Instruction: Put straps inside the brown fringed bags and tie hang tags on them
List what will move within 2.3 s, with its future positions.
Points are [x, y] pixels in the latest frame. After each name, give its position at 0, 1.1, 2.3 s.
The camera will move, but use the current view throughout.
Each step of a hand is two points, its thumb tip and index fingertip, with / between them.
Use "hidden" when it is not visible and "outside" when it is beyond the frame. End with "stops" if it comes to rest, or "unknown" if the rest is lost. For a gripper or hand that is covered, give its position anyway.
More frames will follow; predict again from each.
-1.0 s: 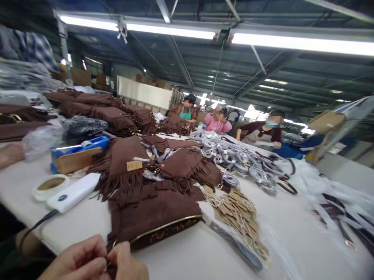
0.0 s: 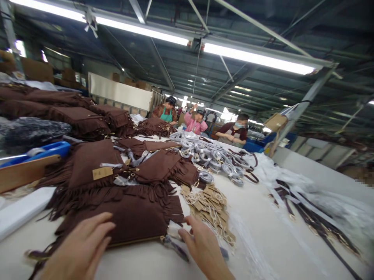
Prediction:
brown fringed bag: [120, 218] [109, 225] [112, 220]
left hand: [121, 240]/[131, 228] [170, 245]/[171, 213] [167, 226]/[170, 209]
right hand: [183, 232]/[182, 228] [206, 206]/[201, 209] unknown

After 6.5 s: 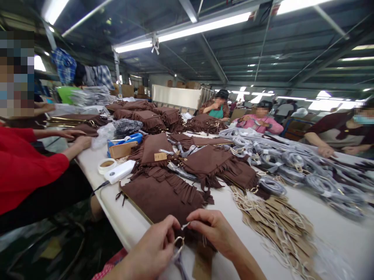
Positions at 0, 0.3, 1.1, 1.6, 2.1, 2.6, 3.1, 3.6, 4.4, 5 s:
brown fringed bag: [164, 198] [163, 196] [167, 198] [168, 198] [168, 198] [168, 200] [166, 198] [161, 192] [164, 193] [166, 190]
kraft hang tag with string: [203, 263] [198, 254] [202, 267] [203, 278] [202, 279] outside [194, 273] [189, 242] [195, 249] [195, 235]
left hand: [172, 247]/[180, 235] [181, 232]/[182, 232] [181, 234]/[185, 240] [177, 237]/[181, 245] [177, 236]/[180, 244] [177, 237]/[181, 243] [179, 232]/[181, 239] [180, 204]/[180, 211] [184, 222]/[185, 232] [186, 214]/[182, 216]
right hand: [189, 224]/[186, 226] [186, 222]/[183, 225] [196, 233]/[196, 241] [196, 241]/[196, 252] [195, 240]/[195, 253] [190, 241]/[188, 252] [188, 240]/[186, 247] [184, 221]/[183, 228] [186, 216]/[182, 218] [195, 244]/[194, 226]

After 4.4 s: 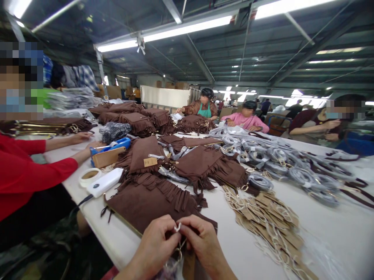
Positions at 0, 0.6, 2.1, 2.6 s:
kraft hang tag with string: [189, 264] [189, 250] [179, 223] [184, 235]
left hand: [177, 235]/[178, 246] [178, 227]/[174, 230] [168, 226]/[169, 226] [180, 233]/[185, 234]
right hand: [179, 227]/[175, 230] [189, 262]/[187, 239] [184, 218]/[188, 228] [178, 229]/[184, 238]

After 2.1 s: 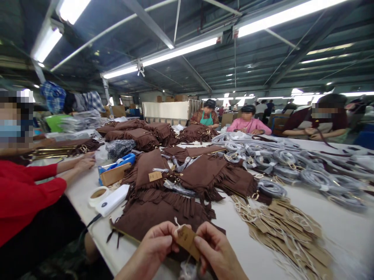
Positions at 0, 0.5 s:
kraft hang tag with string: [188, 240] [195, 254]
left hand: [176, 243]/[177, 243] [189, 251]/[195, 253]
right hand: [193, 235]/[199, 246] [188, 247]/[195, 257]

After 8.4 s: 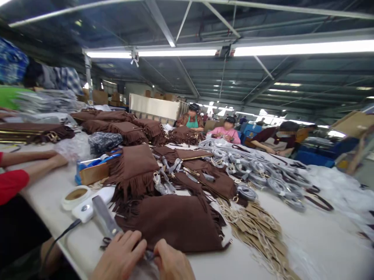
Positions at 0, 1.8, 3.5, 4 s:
brown fringed bag: [169, 224] [165, 217] [186, 197] [186, 197]
coiled strap in plastic wrap: [247, 192] [247, 192] [247, 192] [242, 182]
right hand: [163, 263]/[154, 257] [221, 251]/[213, 256] [274, 197]/[268, 198] [238, 180]/[240, 184]

